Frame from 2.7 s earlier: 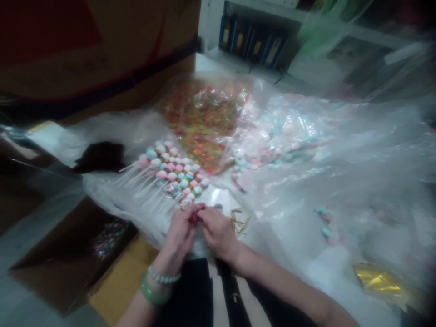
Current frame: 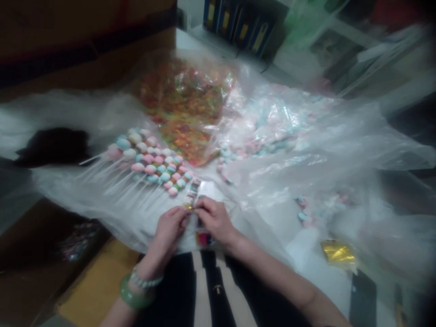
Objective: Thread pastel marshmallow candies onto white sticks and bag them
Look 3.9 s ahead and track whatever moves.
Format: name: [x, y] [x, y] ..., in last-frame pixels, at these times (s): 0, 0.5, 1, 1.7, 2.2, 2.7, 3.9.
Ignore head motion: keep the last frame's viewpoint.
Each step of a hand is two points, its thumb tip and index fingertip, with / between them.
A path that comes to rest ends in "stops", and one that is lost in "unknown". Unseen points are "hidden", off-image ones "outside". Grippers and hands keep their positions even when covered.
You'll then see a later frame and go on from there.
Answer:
wrapped marshmallow skewer: [193, 193] [197, 193] [198, 253] [169, 245] [138, 259] hidden hidden
clear printed candy sleeve: [204, 225] [204, 225] [204, 225] [204, 225] [204, 225] [202, 220] [178, 220]
left hand: [190, 210]/[187, 216] [192, 205]/[187, 217] [184, 239]/[175, 247] [167, 213]/[182, 220] unknown
right hand: [197, 209]/[192, 213] [196, 210]/[194, 205] [187, 243]/[191, 254] [176, 212]/[183, 218] [157, 260]/[163, 261] [208, 210]/[209, 198] [181, 207]/[176, 198]

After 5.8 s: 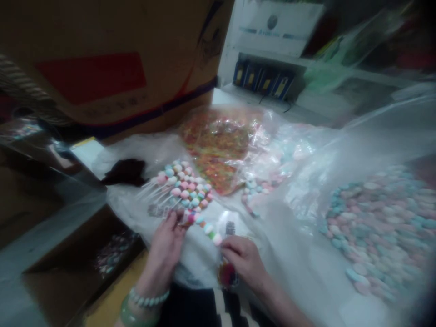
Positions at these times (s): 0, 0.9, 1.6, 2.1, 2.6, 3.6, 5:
pastel marshmallow skewer: [204, 227] [205, 232] [201, 231] [199, 228] [198, 233] [200, 230] [191, 233]
clear printed candy sleeve: [172, 214] [184, 217] [182, 213] [184, 212] [182, 214] [183, 217] [173, 217]
left hand: [176, 212]/[179, 211] [195, 215]/[193, 217] [191, 214]/[193, 221] [192, 214]/[194, 220] [191, 213]/[192, 210] [190, 216]/[193, 218] [181, 216]/[189, 220]
right hand: [224, 249]/[221, 257] [222, 252]/[219, 258] [215, 251]/[212, 255] [210, 249]/[212, 249] [211, 250]/[211, 253] [217, 244]/[211, 247] [210, 253]/[209, 260]

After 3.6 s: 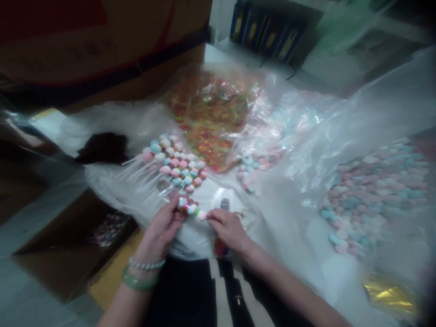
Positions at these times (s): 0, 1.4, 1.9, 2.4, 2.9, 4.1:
pastel marshmallow skewer: [192, 209] [182, 212] [177, 205] [178, 205] [178, 200] [190, 200]
clear printed candy sleeve: [174, 197] [161, 196] [157, 192] [157, 191] [162, 188] [180, 188]
left hand: [182, 196]/[184, 197] [171, 196]/[179, 200] [170, 193]/[177, 196] [167, 185]/[168, 182] [174, 188]/[176, 186] [191, 194]/[190, 192]
right hand: [210, 221]/[204, 224] [203, 230]/[202, 237] [196, 225]/[197, 229] [198, 221]/[199, 221] [198, 218]/[197, 223] [202, 216]/[201, 220]

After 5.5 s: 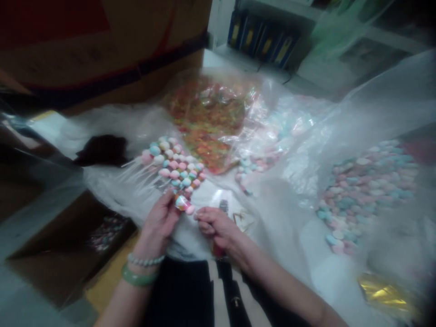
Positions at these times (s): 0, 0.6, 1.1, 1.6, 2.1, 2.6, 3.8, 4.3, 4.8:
pastel marshmallow skewer: [181, 203] [177, 205] [185, 201] [181, 197] [182, 196] [184, 198] [223, 200] [213, 195] [226, 198]
clear printed candy sleeve: [173, 195] [167, 198] [180, 197] [177, 193] [178, 192] [182, 195] [223, 200] [213, 195] [226, 198]
left hand: [175, 188]/[179, 187] [171, 188]/[167, 196] [180, 189]/[185, 190] [183, 188]/[186, 191] [191, 192]/[186, 196] [197, 197]/[197, 200] [215, 214]/[211, 217] [210, 210]/[206, 217] [225, 212]/[217, 219]
right hand: [197, 219]/[197, 218] [194, 219]/[196, 220] [197, 217]/[197, 221] [196, 214]/[195, 220] [200, 212]/[198, 220] [204, 214]/[193, 215] [228, 202]/[225, 205] [253, 207]/[247, 207] [228, 213]/[224, 216]

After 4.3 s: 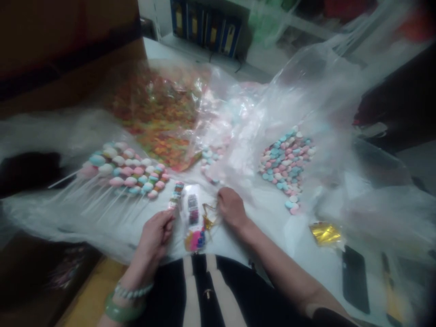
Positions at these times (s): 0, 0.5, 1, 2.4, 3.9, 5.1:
pastel marshmallow skewer: [176, 195] [190, 195] [181, 194] [191, 200] [191, 205] hidden
clear printed candy sleeve: [176, 195] [190, 195] [181, 194] [191, 200] [191, 205] hidden
gold twist tie: hidden hidden [178, 209] [176, 214] [161, 206] hidden
left hand: [175, 211]/[172, 219] [188, 209]/[184, 218] [182, 209]/[181, 218] [182, 213]/[181, 229] [149, 203]/[157, 198] [77, 258]/[68, 243]
right hand: [220, 197]/[216, 198] [193, 209]/[190, 213] [183, 212]/[177, 215] [176, 220]/[176, 215] [161, 209]/[168, 214] [197, 209]/[200, 204]

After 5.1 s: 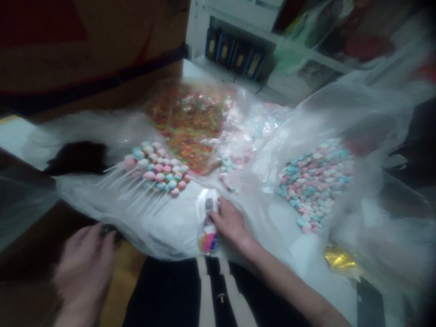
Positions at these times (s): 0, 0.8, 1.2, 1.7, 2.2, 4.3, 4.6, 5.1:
clear printed candy sleeve: [208, 223] [212, 217] [203, 225] [178, 222] [178, 217] [174, 219] [128, 193] [143, 192]
pastel marshmallow skewer: hidden hidden hidden hidden hidden [188, 188] [190, 191] [181, 204]
left hand: [112, 234]/[107, 220] [214, 214]/[208, 212] [206, 219]/[207, 219] [178, 208]/[178, 210] [179, 209]/[181, 211] [161, 212]/[165, 215] [129, 197]/[126, 193] [139, 194]/[140, 188]
right hand: [215, 210]/[216, 206] [216, 204]/[217, 193] [200, 213]/[200, 199] [182, 220]/[189, 227] [182, 215]/[189, 221] [193, 197]/[196, 203] [205, 206]/[209, 213] [204, 219]/[208, 228]

